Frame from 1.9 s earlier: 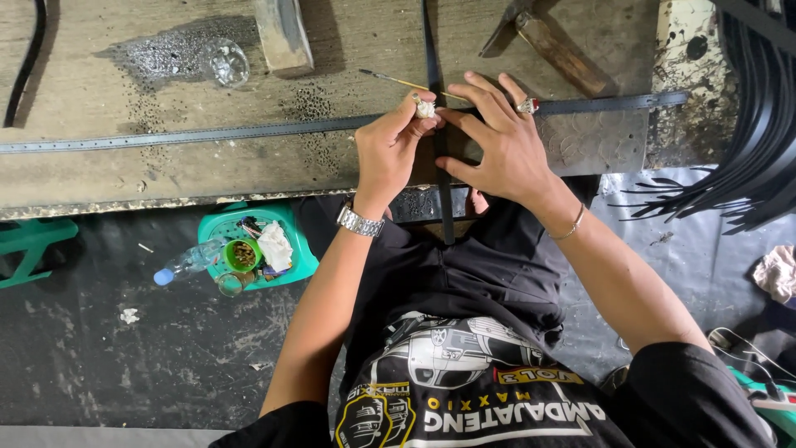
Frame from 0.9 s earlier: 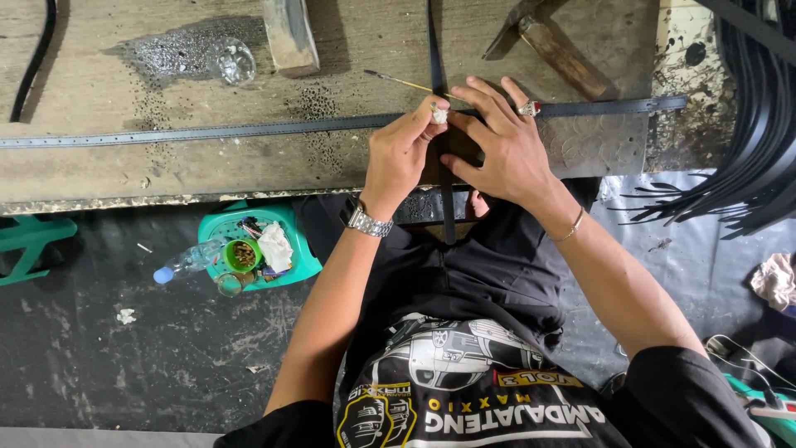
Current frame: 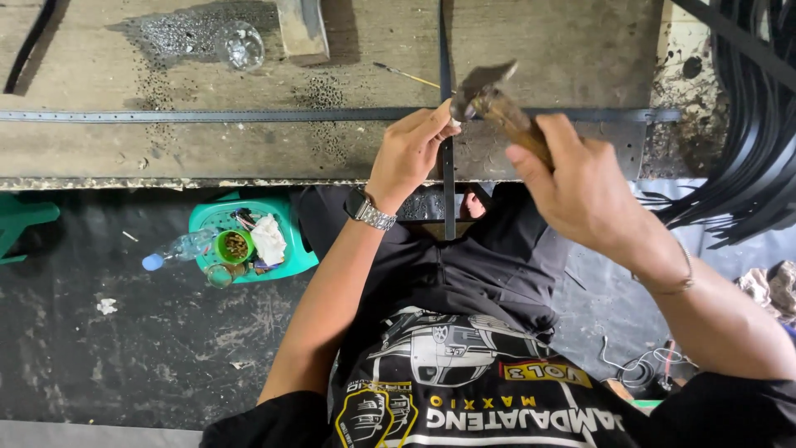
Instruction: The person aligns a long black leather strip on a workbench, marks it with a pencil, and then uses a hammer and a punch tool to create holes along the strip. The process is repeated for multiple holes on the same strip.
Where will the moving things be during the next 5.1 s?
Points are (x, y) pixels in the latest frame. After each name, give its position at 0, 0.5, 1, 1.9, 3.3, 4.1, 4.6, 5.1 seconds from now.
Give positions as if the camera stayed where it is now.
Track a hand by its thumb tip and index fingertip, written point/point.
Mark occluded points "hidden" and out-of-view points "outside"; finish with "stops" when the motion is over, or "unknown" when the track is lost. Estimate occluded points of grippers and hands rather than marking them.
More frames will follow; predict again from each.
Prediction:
wooden-handled hammer: (504, 115) (552, 68) (563, 44) (563, 44) (563, 38) (536, 108) (554, 38) (554, 38)
metal hole punch with white wrapped top: (454, 123) (453, 121) (450, 116) (430, 97) (455, 118) (457, 118) (453, 116) (421, 92)
left hand: (447, 128)/(456, 102) (444, 127)/(454, 101) (445, 120)/(456, 103) (435, 101)/(434, 83) (442, 122)/(461, 102) (457, 126)/(465, 108) (447, 123)/(461, 104) (425, 95)/(426, 77)
right hand: (518, 158)/(537, 144) (550, 101)/(575, 86) (451, 141)/(452, 96) (445, 145)/(452, 105) (558, 64)/(581, 60) (521, 143)/(548, 144) (488, 108)/(489, 69) (440, 150)/(449, 110)

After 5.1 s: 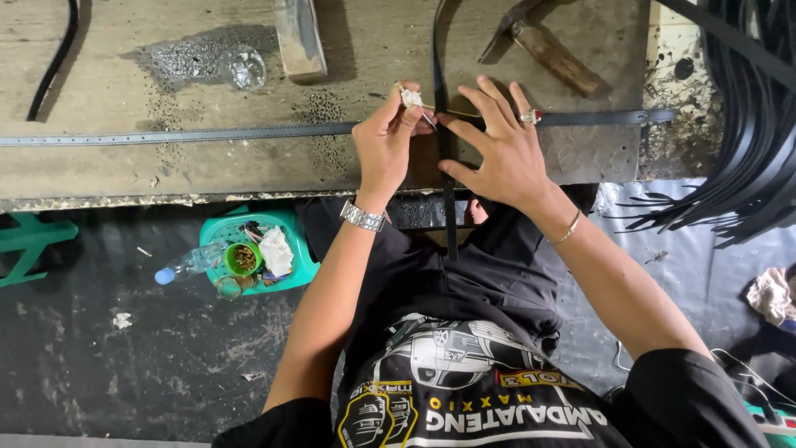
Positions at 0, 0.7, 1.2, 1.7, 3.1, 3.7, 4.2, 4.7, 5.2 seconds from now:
metal hole punch with white wrapped top: (415, 105) (429, 111) (440, 122) (449, 128) (447, 125) (418, 102) (430, 113) (436, 114) (447, 125)
left hand: (418, 108)/(420, 90) (432, 117)/(433, 102) (441, 126)/(445, 106) (436, 132)/(454, 116) (442, 131)/(454, 112) (421, 107)/(422, 90) (435, 119)/(435, 103) (434, 121)/(436, 96) (437, 129)/(453, 113)
right hand: (436, 159)/(443, 120) (441, 154)/(447, 120) (443, 154)/(456, 118) (547, 66)/(567, 50) (482, 113)/(484, 77) (437, 159)/(443, 124) (441, 152)/(448, 116) (441, 153)/(451, 121) (539, 69)/(568, 53)

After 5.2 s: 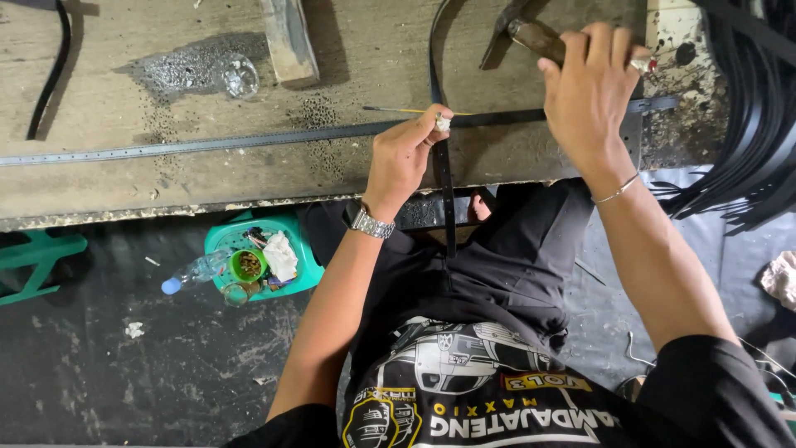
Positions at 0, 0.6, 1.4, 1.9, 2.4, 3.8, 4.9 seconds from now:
wooden-handled hammer: (545, 44) (498, 129) (534, 41) (544, 47) (544, 47) (544, 47) (492, 133)
metal hole punch with white wrapped top: (443, 123) (443, 127) (444, 124) (403, 102) (421, 111) (439, 122) (439, 129)
left hand: (434, 128)/(449, 111) (442, 129)/(447, 104) (434, 131)/(450, 113) (404, 105)/(407, 87) (426, 117)/(426, 101) (432, 128)/(440, 105) (442, 128)/(451, 103)
right hand: (535, 62)/(565, 44) (507, 164)/(527, 151) (532, 74)/(546, 43) (433, 150)/(437, 107) (440, 158)/(441, 118) (452, 149)/(455, 103) (517, 174)/(548, 172)

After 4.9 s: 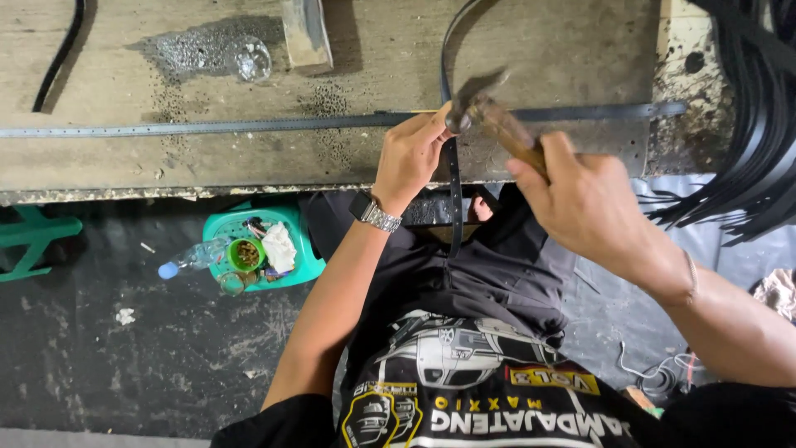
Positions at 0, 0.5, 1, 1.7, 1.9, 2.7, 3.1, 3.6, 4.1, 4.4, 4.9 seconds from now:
wooden-handled hammer: (505, 128) (550, 43) (548, 49) (548, 49) (548, 49) (548, 49) (548, 49) (548, 49) (524, 120) (562, 141) (557, 45)
metal hole punch with white wrapped top: (450, 126) (457, 120) (409, 90) (417, 101) (426, 107) (437, 114) (443, 119) (449, 128) stops
left hand: (453, 124)/(463, 100) (444, 126)/(462, 109) (411, 91)/(417, 76) (422, 106)/(423, 90) (433, 112)/(431, 100) (437, 122)/(439, 99) (442, 123)/(449, 101) (440, 130)/(456, 115) (451, 131)/(460, 112) (453, 132)/(463, 116) (442, 135)/(460, 115)
right hand: (528, 170)/(557, 170) (551, 66)/(575, 50) (443, 146)/(451, 108) (446, 150)/(449, 127) (445, 151)/(450, 124) (445, 151)/(453, 125) (447, 150)/(455, 127) (538, 71)/(566, 44) (520, 155)/(540, 143) (535, 172)/(554, 159) (559, 72)/(577, 49)

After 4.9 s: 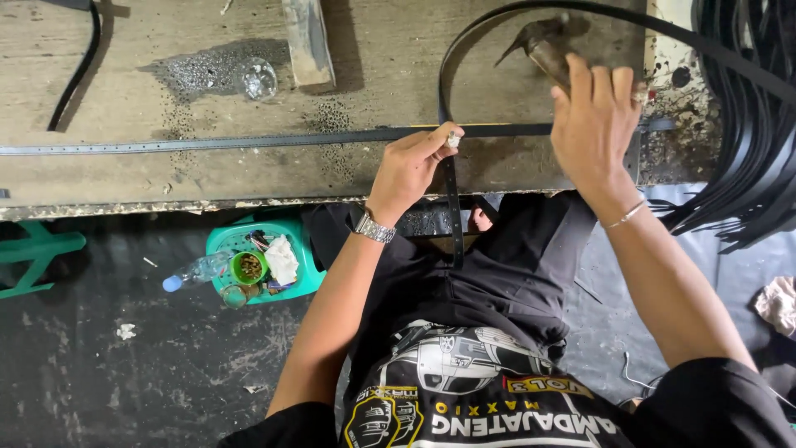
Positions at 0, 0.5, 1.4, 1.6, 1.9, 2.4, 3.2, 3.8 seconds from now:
metal hole punch with white wrapped top: (453, 141) (408, 107) (403, 111) (409, 114) (429, 123) (435, 125) (445, 136) (452, 142)
left hand: (442, 147)/(459, 128) (409, 108)/(412, 94) (404, 112)/(406, 100) (412, 116)/(413, 100) (435, 128)/(434, 120) (441, 131)/(444, 117) (443, 140)/(451, 123) (443, 145)/(458, 129)
right hand: (554, 87)/(570, 66) (442, 156)/(447, 111) (442, 165)/(447, 122) (434, 177)/(447, 125) (439, 169)/(447, 125) (439, 167)/(449, 130) (440, 169)/(453, 135) (557, 75)/(583, 63)

